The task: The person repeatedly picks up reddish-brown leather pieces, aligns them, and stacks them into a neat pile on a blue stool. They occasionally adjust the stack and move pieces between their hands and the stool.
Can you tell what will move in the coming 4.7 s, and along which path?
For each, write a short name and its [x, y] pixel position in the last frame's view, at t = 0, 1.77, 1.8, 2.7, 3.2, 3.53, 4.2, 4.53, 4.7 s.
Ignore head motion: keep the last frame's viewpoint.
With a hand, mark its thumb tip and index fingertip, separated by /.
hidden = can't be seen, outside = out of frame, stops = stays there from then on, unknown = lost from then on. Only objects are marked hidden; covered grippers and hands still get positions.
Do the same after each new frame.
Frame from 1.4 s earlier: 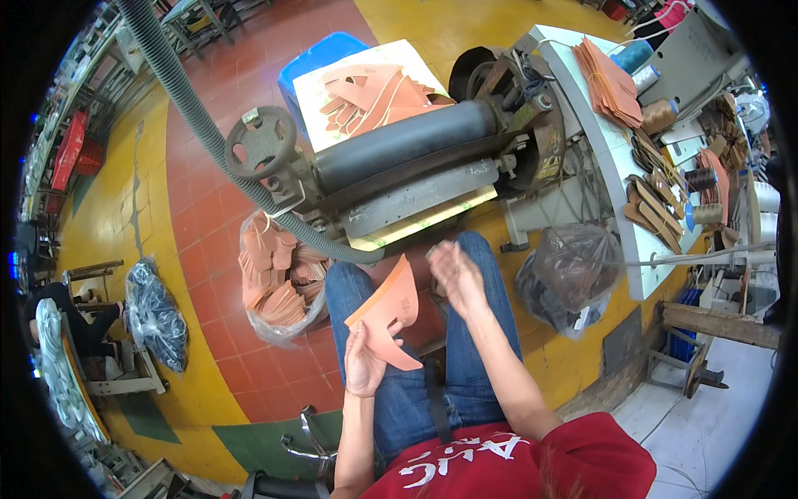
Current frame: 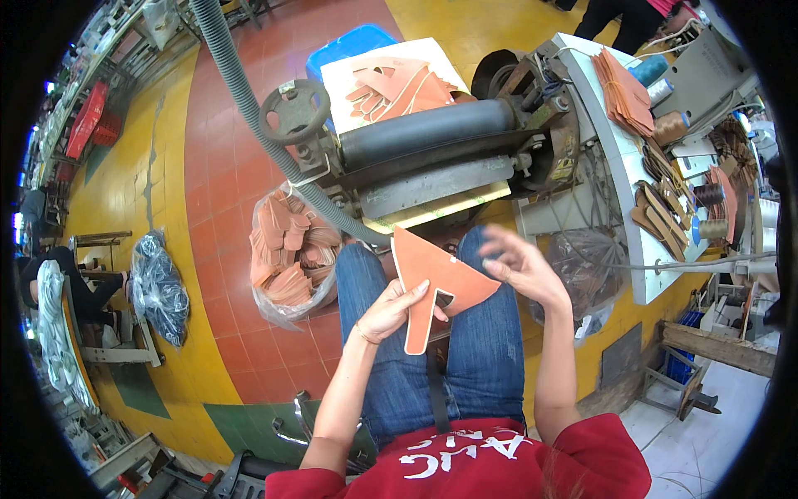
reddish-brown leather piece / bunch of pieces: [436, 279] [460, 185] [460, 183] [402, 95] stops
left hand: [423, 280]/[440, 290] [413, 339]/[411, 325] [414, 339]/[411, 325] [415, 325]/[413, 318] [366, 367]/[361, 362] [388, 418]/[396, 420] [256, 418]/[264, 419] [180, 355]/[182, 361] [144, 279]/[146, 285]
right hand: [486, 258]/[485, 231] [481, 207]/[479, 201] [482, 204]/[480, 198] [447, 296]/[446, 291] [503, 261]/[504, 264] [491, 263]/[498, 252] [209, 293]/[215, 282] [289, 248]/[308, 254] [222, 202]/[233, 201]

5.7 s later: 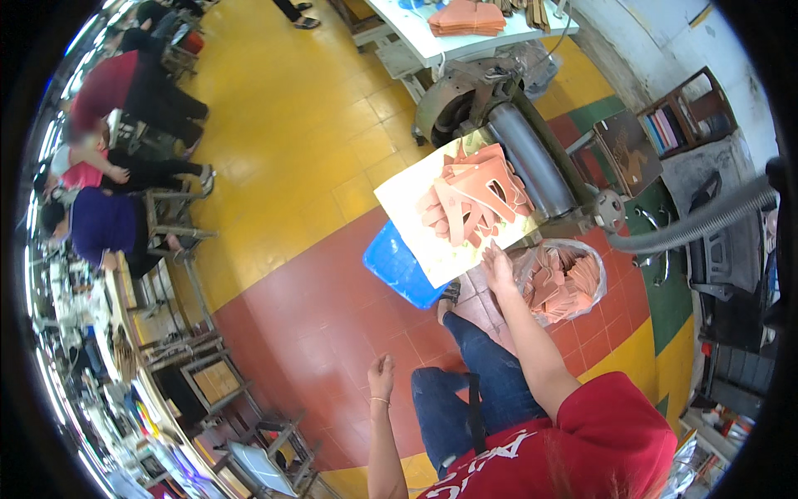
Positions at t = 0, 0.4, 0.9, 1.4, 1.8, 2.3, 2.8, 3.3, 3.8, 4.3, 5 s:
reddish-brown leather piece / bunch of pieces: [480, 190] [480, 190] [481, 188] [411, 236] [404, 240] [405, 251] [403, 249] [370, 239] [394, 233] [411, 222] [394, 241]
reddish-brown slotted leather piece: hidden hidden hidden [472, 184] [470, 192] [454, 250] [422, 295] [431, 280] [431, 256] hidden hidden
reddish-brown slotted leather piece: [451, 210] [451, 210] [451, 210] [451, 210] [451, 210] [451, 210] [451, 210] [451, 210] [457, 203] [456, 238] [431, 242]
left hand: [387, 356]/[386, 354] [400, 237]/[398, 232] [453, 220]/[447, 221] [407, 249]/[417, 252] [400, 247]/[413, 250] [400, 256]/[407, 260] [391, 271]/[378, 269] [350, 250]/[350, 249] [374, 237]/[390, 236] [385, 222]/[410, 221] unknown
right hand: [492, 241]/[490, 242] [482, 233]/[499, 240] [495, 218]/[502, 201] [440, 252]/[446, 228] [467, 217]/[488, 186] [483, 263]/[484, 237] [432, 292]/[428, 289] [443, 275]/[444, 270] [447, 224]/[458, 198] [465, 238]/[458, 237] [455, 266]/[473, 268]

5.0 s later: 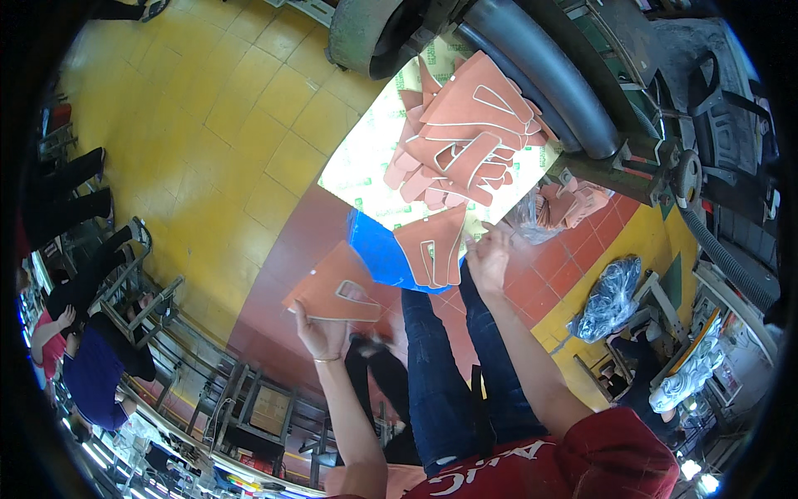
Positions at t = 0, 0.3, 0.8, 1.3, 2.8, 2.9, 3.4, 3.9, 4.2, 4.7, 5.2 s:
reddish-brown leather piece / bunch of pieces: [388, 272] [383, 284] [396, 273] [371, 287] [407, 298] [398, 297] [385, 275] [370, 259] [351, 277] [361, 276] [368, 240]
reddish-brown slotted leather piece: [451, 160] [449, 150] [426, 251] [433, 297] [407, 297] [398, 296] [385, 274] hidden hidden hidden hidden
reddish-brown slotted leather piece: [475, 94] [475, 94] [475, 94] [475, 94] [475, 94] [471, 98] [452, 118] [369, 253] [347, 274] [358, 274] hidden
reddish-brown slotted leather piece: hidden hidden hidden hidden hidden hidden hidden [451, 131] [451, 131] [458, 124] [365, 237]
right hand: [465, 235]/[485, 226] [452, 181]/[465, 175] [410, 334]/[409, 342] [465, 329]/[466, 311] [459, 151]/[454, 114] [459, 141]/[458, 100] [459, 151]/[450, 127] [393, 295]/[382, 260] [431, 256]/[424, 235] [465, 156]/[469, 137] [456, 220]/[434, 200]

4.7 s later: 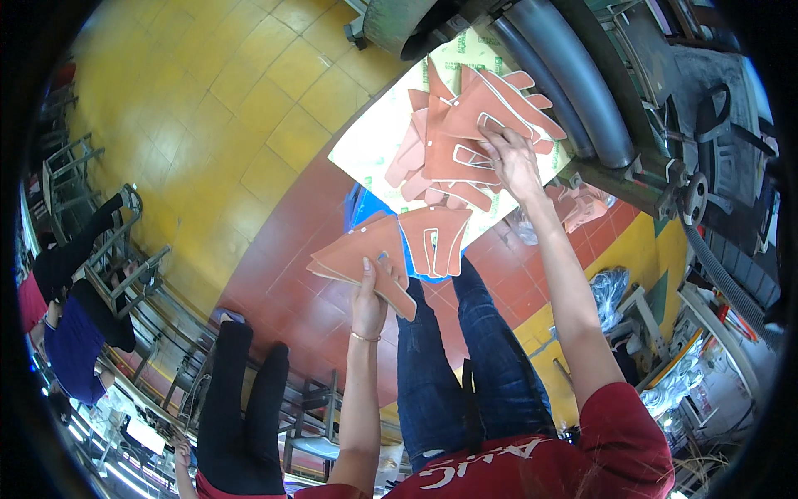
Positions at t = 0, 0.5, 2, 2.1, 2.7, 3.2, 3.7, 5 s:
reddish-brown leather piece / bunch of pieces: [364, 257] [379, 219] [318, 287] [321, 284] [351, 269] [342, 264] [325, 279] [343, 278]
reddish-brown slotted leather piece: [483, 115] [382, 215] hidden hidden hidden hidden hidden hidden
reddish-brown slotted leather piece: hidden [482, 122] [424, 253] [434, 234] [431, 234] hidden hidden hidden
reddish-brown slotted leather piece: hidden hidden [456, 146] [456, 146] [449, 164] [435, 253] [429, 235] [426, 238]
left hand: [364, 260]/[377, 250] [376, 235]/[405, 212] [322, 286]/[330, 280] [325, 283]/[334, 278] [329, 282]/[351, 260] [303, 286]/[327, 253] [291, 295]/[320, 268] [322, 284]/[349, 270]
right hand: [482, 148]/[487, 130] [472, 209]/[453, 186] [448, 242]/[450, 230] [448, 220]/[457, 203] [461, 156]/[473, 143] [447, 257]/[439, 240] [448, 232]/[473, 218] [461, 197]/[473, 172]

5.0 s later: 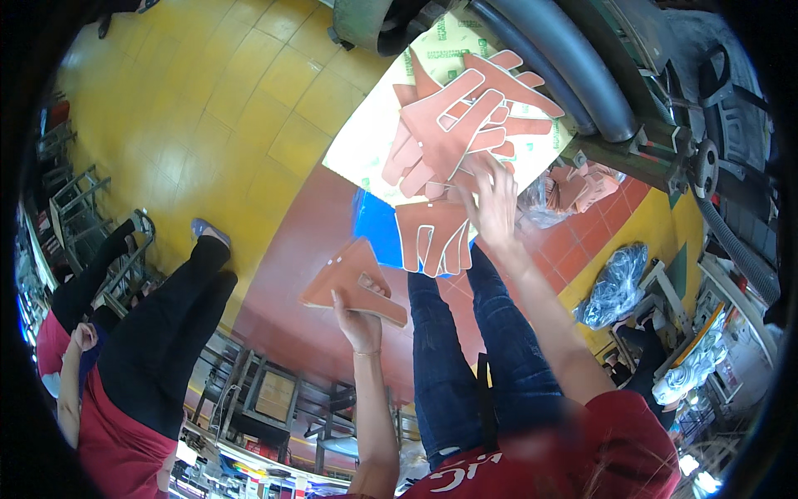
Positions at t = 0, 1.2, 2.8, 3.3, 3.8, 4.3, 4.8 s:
reddish-brown leather piece / bunch of pieces: [350, 282] [374, 262] [324, 271] [348, 268] [363, 254] [343, 262] [331, 273]
reddish-brown slotted leather piece: [446, 124] [376, 258] hidden hidden hidden hidden hidden
reddish-brown slotted leather piece: hidden hidden [423, 266] [434, 233] [434, 233] hidden hidden
reddish-brown slotted leather piece: hidden hidden [441, 123] [441, 123] [432, 121] [432, 232] [430, 233]
left hand: [330, 290]/[356, 273] [375, 273]/[381, 256] [308, 274]/[332, 259] [340, 273]/[365, 260] [340, 269]/[366, 248] [307, 287]/[327, 252] [299, 294]/[313, 264]
right hand: [462, 188]/[471, 162] [414, 247]/[427, 215] [444, 248]/[445, 244] [473, 231]/[485, 224] [434, 122]/[444, 95] [464, 244]/[459, 235] [456, 244]/[464, 245]

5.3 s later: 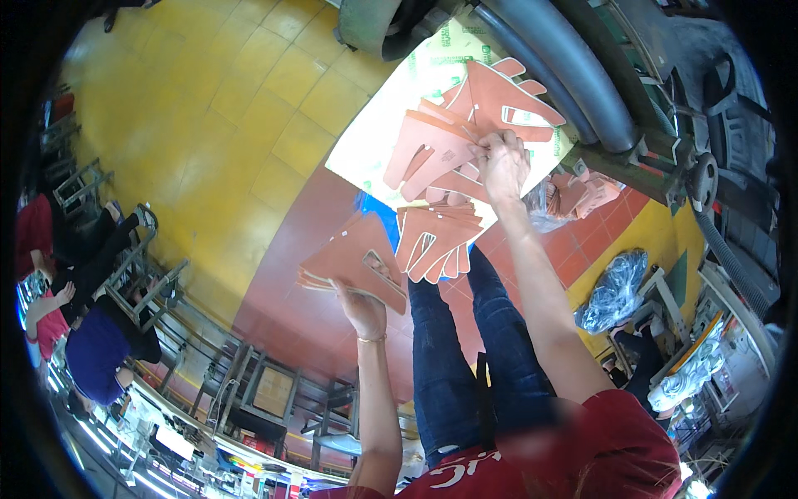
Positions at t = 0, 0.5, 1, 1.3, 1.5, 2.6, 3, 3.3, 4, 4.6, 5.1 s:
reddish-brown leather piece / bunch of pieces: [354, 259] [372, 253] [359, 269] [337, 271] [336, 266] [340, 273] [346, 261] [368, 283] [363, 279] [338, 281] [340, 274]
reddish-brown slotted leather piece: [433, 148] [406, 254] [360, 268] [338, 269] hidden hidden hidden hidden hidden hidden hidden
reddish-brown slotted leather piece: hidden [449, 165] [438, 164] [433, 180] [333, 263] [336, 274] hidden hidden hidden hidden hidden
reddish-brown slotted leather piece: hidden [430, 144] [430, 144] [430, 144] [430, 144] [447, 145] [346, 256] [393, 288] [416, 277] [426, 237] [426, 237]
reddish-brown slotted leather piece: [503, 105] [503, 105] [503, 105] [503, 105] [503, 105] [503, 105] [503, 105] [503, 105] [503, 105] [482, 126] [483, 105]
left hand: [329, 281]/[342, 257] [410, 287]/[410, 260] [356, 276]/[371, 266] [338, 279]/[355, 265] [310, 291]/[339, 256] [339, 285]/[354, 273] [344, 286]/[364, 255] [366, 295]/[389, 280] [359, 277]/[368, 273] [342, 285]/[350, 277] [324, 287]/[347, 271]
right hand: [476, 148]/[488, 135] [407, 251]/[404, 237] [447, 152]/[456, 116] [452, 167]/[449, 160] [436, 310]/[432, 301] [462, 155]/[472, 141] [403, 267]/[403, 234] [406, 289]/[417, 247] [435, 280]/[438, 273] [475, 153]/[494, 125] [491, 231]/[490, 219]

